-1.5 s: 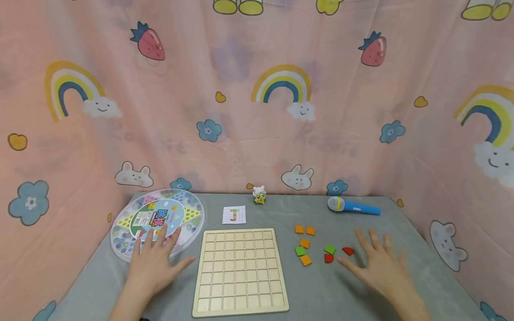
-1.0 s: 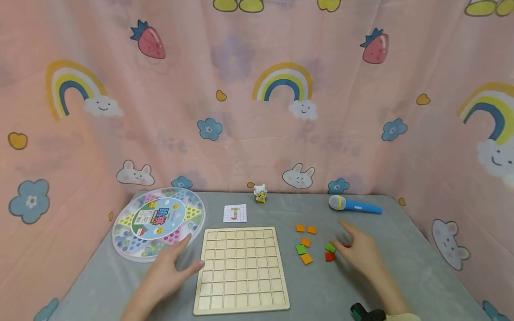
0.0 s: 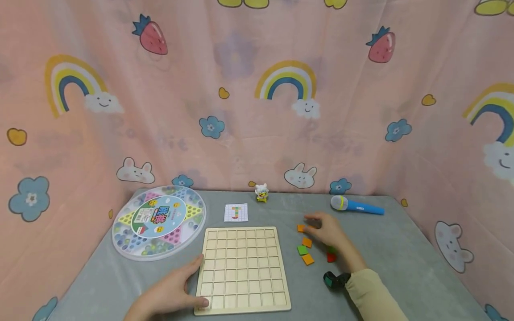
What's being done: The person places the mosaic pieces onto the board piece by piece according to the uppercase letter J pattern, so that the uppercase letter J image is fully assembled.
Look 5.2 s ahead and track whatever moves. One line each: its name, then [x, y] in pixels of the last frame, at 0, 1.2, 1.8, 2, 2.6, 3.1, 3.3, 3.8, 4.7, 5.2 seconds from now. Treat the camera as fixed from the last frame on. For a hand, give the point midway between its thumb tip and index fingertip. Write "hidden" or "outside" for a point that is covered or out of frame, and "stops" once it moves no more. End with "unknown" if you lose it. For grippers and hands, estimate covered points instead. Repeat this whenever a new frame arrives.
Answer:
orange square tile: [301, 228] [302, 223] [273, 225] [262, 227] [237, 230] [231, 240] stops
right hand: [310, 222] [310, 223] [281, 226] [270, 227] [245, 231] [239, 240] [239, 241] [240, 242] [240, 241] [258, 233]

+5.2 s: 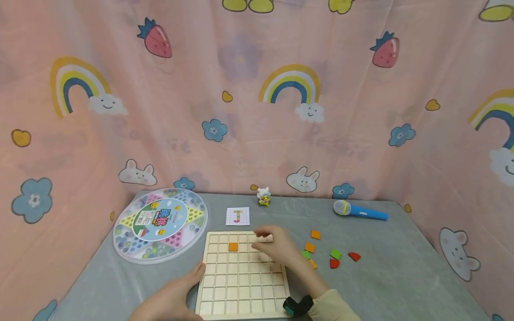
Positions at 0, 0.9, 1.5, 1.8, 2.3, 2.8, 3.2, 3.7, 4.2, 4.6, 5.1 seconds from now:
orange square tile: [316, 235] [316, 235] [316, 235] [316, 235] [315, 235] [316, 235] [312, 232] [290, 233] [276, 232] [266, 233] [252, 243]
right hand: [260, 237] [345, 232] [328, 236] [326, 237] [324, 235] [325, 235] [321, 232] [299, 233] [285, 232] [275, 233] [262, 243]

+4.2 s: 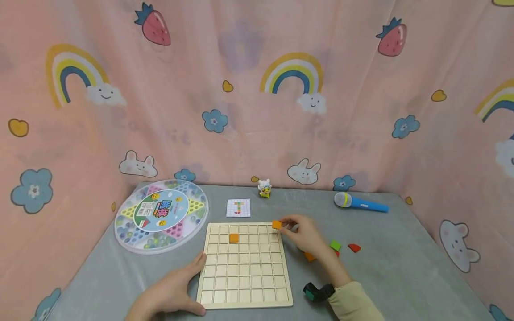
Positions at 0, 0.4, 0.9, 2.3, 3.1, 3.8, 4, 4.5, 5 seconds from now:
orange square tile: [276, 225] [266, 226] [253, 236] stops
right hand: [285, 225] [276, 225] [263, 235] [269, 224] [310, 219] [344, 234] [342, 239] stops

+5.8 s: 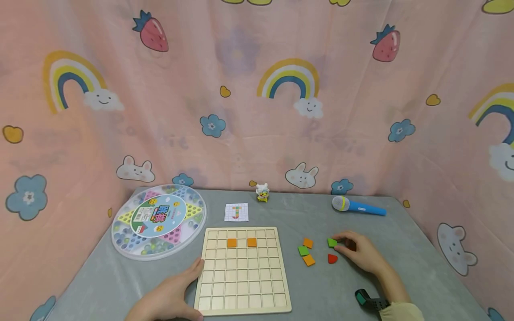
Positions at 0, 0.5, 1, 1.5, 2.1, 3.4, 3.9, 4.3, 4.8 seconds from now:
green square tile: [333, 243] [331, 237] [313, 224] [282, 225] [253, 227] [241, 243] stops
right hand: [338, 242] [337, 236] [319, 224] [290, 224] [261, 227] [250, 243] [249, 240] [260, 234] [296, 230]

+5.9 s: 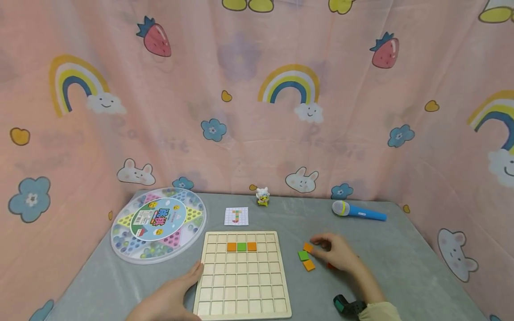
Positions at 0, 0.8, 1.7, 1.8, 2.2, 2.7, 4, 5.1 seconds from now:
orange square tile: [308, 248] [309, 246] [309, 233] [309, 233] [297, 237] [270, 246] [240, 253] [241, 256]
right hand: [316, 246] [317, 246] [318, 233] [317, 232] [305, 237] [278, 246] [248, 253] [249, 257]

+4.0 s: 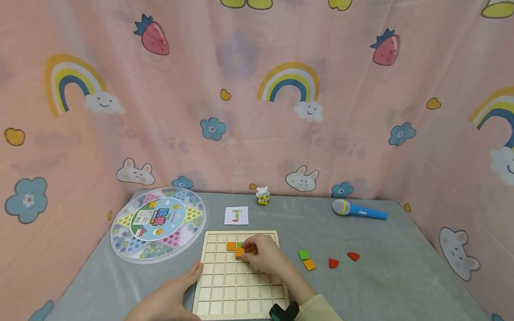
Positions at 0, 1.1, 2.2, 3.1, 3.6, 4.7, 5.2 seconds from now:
green square tile: [304, 255] [304, 255] [304, 255] [304, 255] [304, 254] [305, 245] [304, 237]
right hand: [248, 252] [249, 256] [273, 240] [313, 252] [313, 254] [312, 246] [312, 237]

